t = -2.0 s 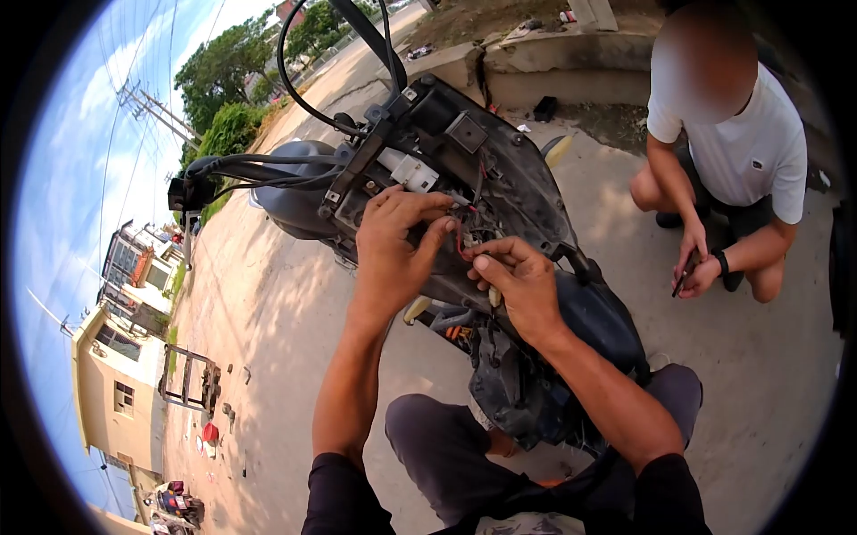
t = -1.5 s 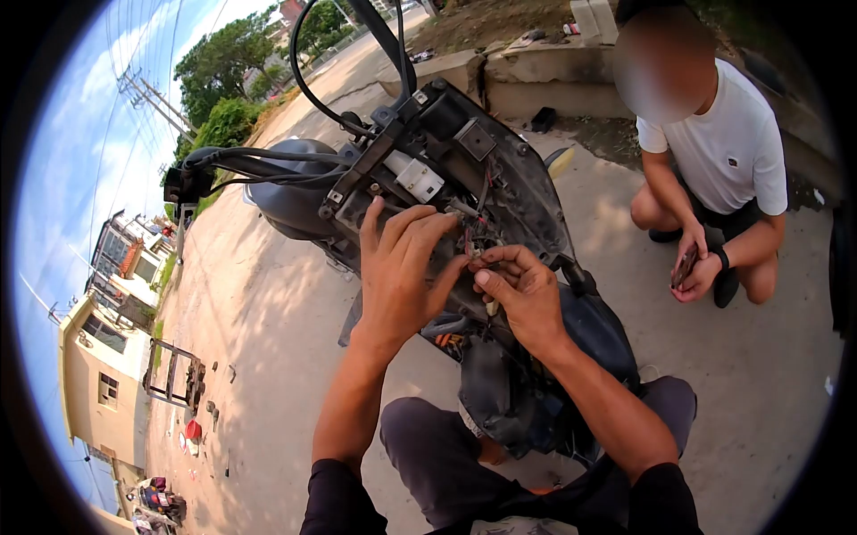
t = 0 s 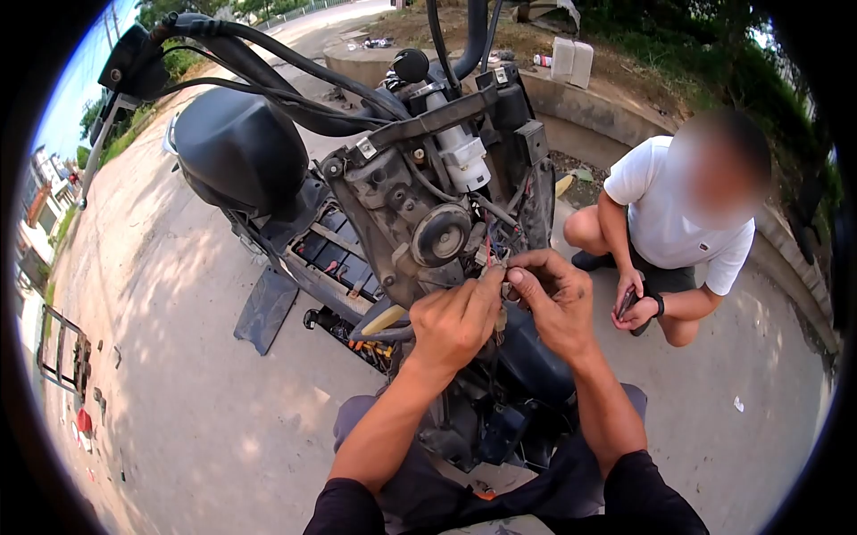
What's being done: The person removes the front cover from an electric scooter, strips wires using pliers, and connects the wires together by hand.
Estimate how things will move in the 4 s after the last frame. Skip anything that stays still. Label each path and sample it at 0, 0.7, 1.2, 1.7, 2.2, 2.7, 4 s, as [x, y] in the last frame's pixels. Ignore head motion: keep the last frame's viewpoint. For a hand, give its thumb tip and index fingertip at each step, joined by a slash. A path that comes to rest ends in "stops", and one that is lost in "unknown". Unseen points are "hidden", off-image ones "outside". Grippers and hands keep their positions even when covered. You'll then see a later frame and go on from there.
blue wire: hidden hidden [507, 238] [520, 226] [518, 225] [517, 235] [518, 240]
left hand: [491, 283]/[496, 266] [493, 285]/[491, 275] [488, 287]/[488, 277] [475, 279]/[471, 269] stops
right hand: [512, 272]/[509, 268] [526, 265]/[520, 260] [519, 261]/[522, 234] [545, 224]/[536, 225] [543, 226]/[530, 224] [537, 233]/[533, 226] [528, 252]/[531, 221]

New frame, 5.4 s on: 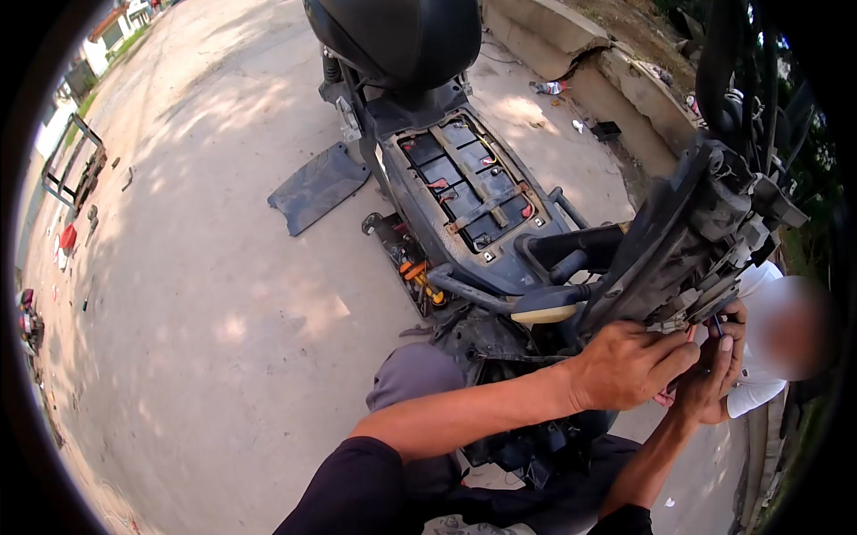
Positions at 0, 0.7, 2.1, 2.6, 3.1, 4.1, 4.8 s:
left hand: [672, 370]/[690, 345] [665, 366]/[677, 352] [671, 360]/[675, 353] [631, 390]/[643, 389] outside [494, 500]/[483, 496] [385, 486]/[441, 459]
right hand: [726, 339]/[716, 333] [715, 343]/[712, 334] [719, 347]/[721, 338] [763, 418]/[779, 387] [660, 481]/[662, 478] [622, 532]/[617, 522] [395, 530]/[470, 515]

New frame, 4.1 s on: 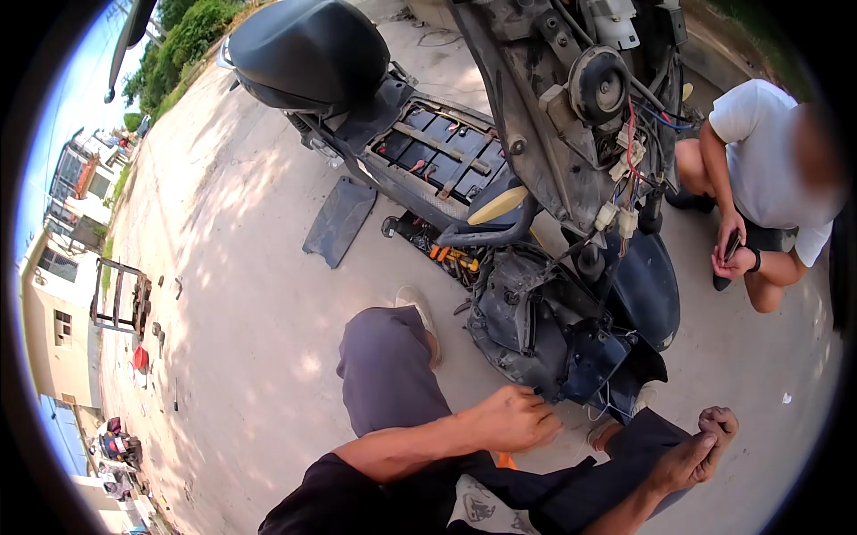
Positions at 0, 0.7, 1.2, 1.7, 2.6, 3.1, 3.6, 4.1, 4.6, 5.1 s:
left hand: [552, 429]/[536, 426] [412, 422]/[466, 386] [305, 328]/[352, 360] [335, 302]/[375, 323] [363, 236]/[396, 254] unknown
right hand: [711, 433]/[702, 423] [406, 454]/[477, 424] [302, 408]/[311, 363] [322, 350]/[326, 324] [365, 289]/[363, 272] [382, 280]/[380, 265] [397, 304]/[386, 267] [349, 328]/[342, 317] [351, 358]/[346, 324] [374, 387]/[373, 357]

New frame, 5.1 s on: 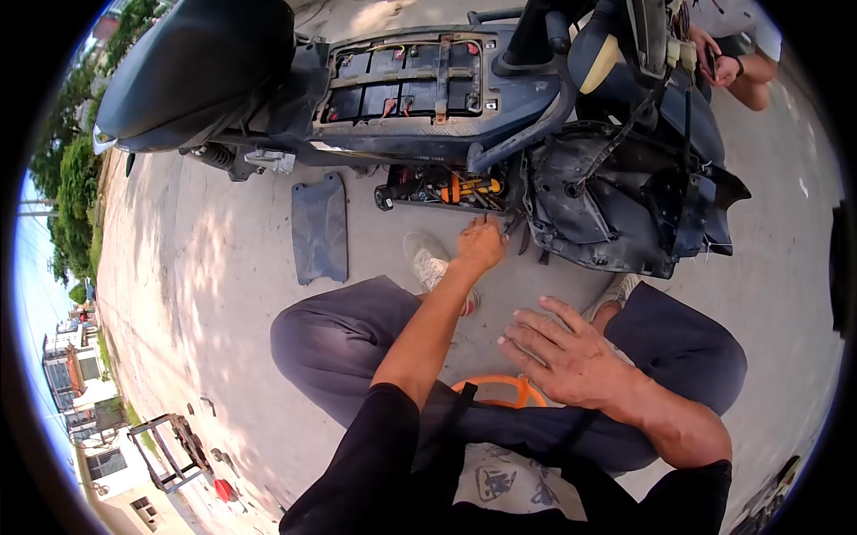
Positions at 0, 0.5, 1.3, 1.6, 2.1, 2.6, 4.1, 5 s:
orange-handled wire stripping pliers: [450, 189] [464, 187] [459, 229] [577, 260] [655, 210] [788, 242] [757, 76] [735, 62]
left hand: [503, 238]/[489, 221] [455, 195]/[444, 186] [441, 226]/[442, 247] [528, 300]/[520, 302] [683, 262]/[634, 174] [815, 320]/[807, 205] unknown
right hand: [532, 374]/[510, 341] [529, 361]/[525, 323] [542, 289]/[544, 255] [558, 289]/[512, 256] [613, 211]/[608, 202] [733, 241]/[760, 197] [760, 89]/[726, 68] [743, 74]/[712, 80]

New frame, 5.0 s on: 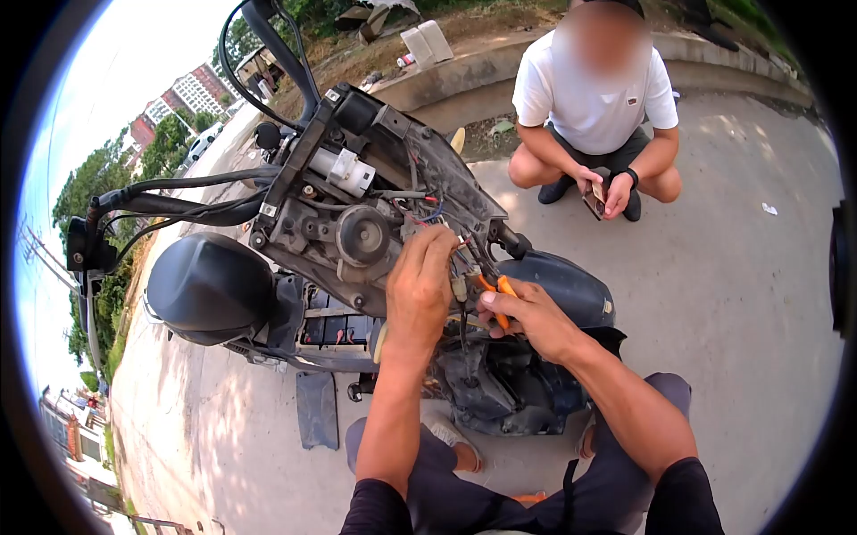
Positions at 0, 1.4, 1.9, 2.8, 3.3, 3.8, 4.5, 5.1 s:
red wire: [418, 221] [420, 229] [420, 230] [434, 235] [430, 235] [421, 228] [434, 235] [441, 244]
left hand: [442, 256]/[451, 237] [440, 264]/[451, 251] [440, 262]/[452, 252] [440, 252]/[431, 250] [439, 253]/[427, 257] [450, 256]/[436, 250] [466, 263]/[434, 253] [465, 261]/[431, 256]
right hand: [482, 295]/[478, 304] [468, 294]/[463, 292] [471, 299]/[469, 309] [496, 296]/[505, 255] [492, 297]/[501, 258] [500, 294]/[507, 269] [496, 280]/[501, 264] [483, 282]/[499, 263]

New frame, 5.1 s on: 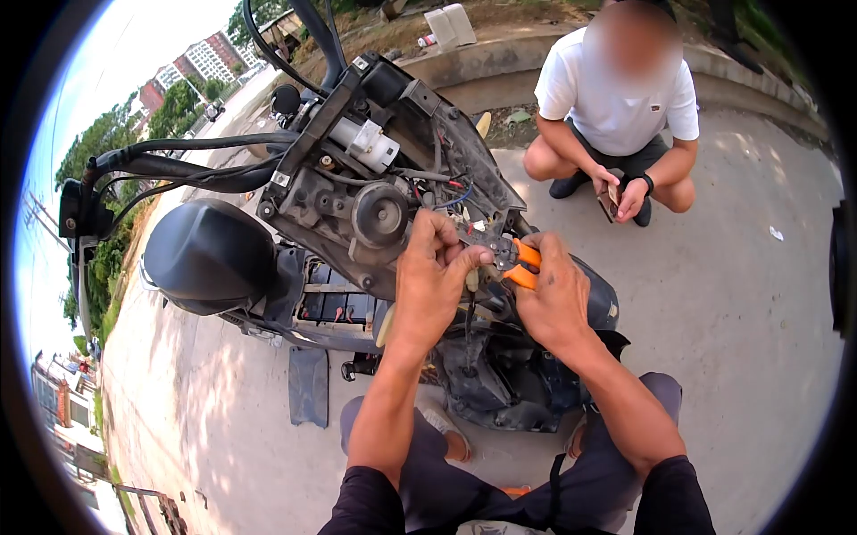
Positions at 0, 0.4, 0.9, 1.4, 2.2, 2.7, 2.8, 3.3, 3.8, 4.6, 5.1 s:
orange-handled wire stripping pliers: [510, 255] [500, 268] [506, 268] [504, 264] [507, 264] [510, 262] [509, 262] [519, 267] [510, 271] [498, 270] [501, 270]
red wire: [462, 230] [460, 240] [435, 219] [443, 213] [450, 220] [450, 220] [450, 220] [440, 211] [440, 215] stops
left hand: [485, 250]/[451, 242] [479, 250]/[455, 235] [468, 251]/[465, 236] [478, 262]/[463, 228] [493, 270]/[491, 277] [493, 271]/[491, 272] [485, 268]/[478, 264] [464, 247]/[467, 230] [462, 250]/[471, 238] [452, 252]/[455, 242] [457, 250]/[456, 242]
right hand: [499, 273]/[516, 256] [489, 283]/[497, 274] [508, 283]/[522, 271] [493, 288]/[520, 256] [502, 285]/[523, 259] [499, 284]/[521, 255] [498, 285]/[519, 252] [499, 280]/[504, 268] [496, 288]/[500, 270] [494, 288]/[504, 247] [507, 290]/[511, 257]

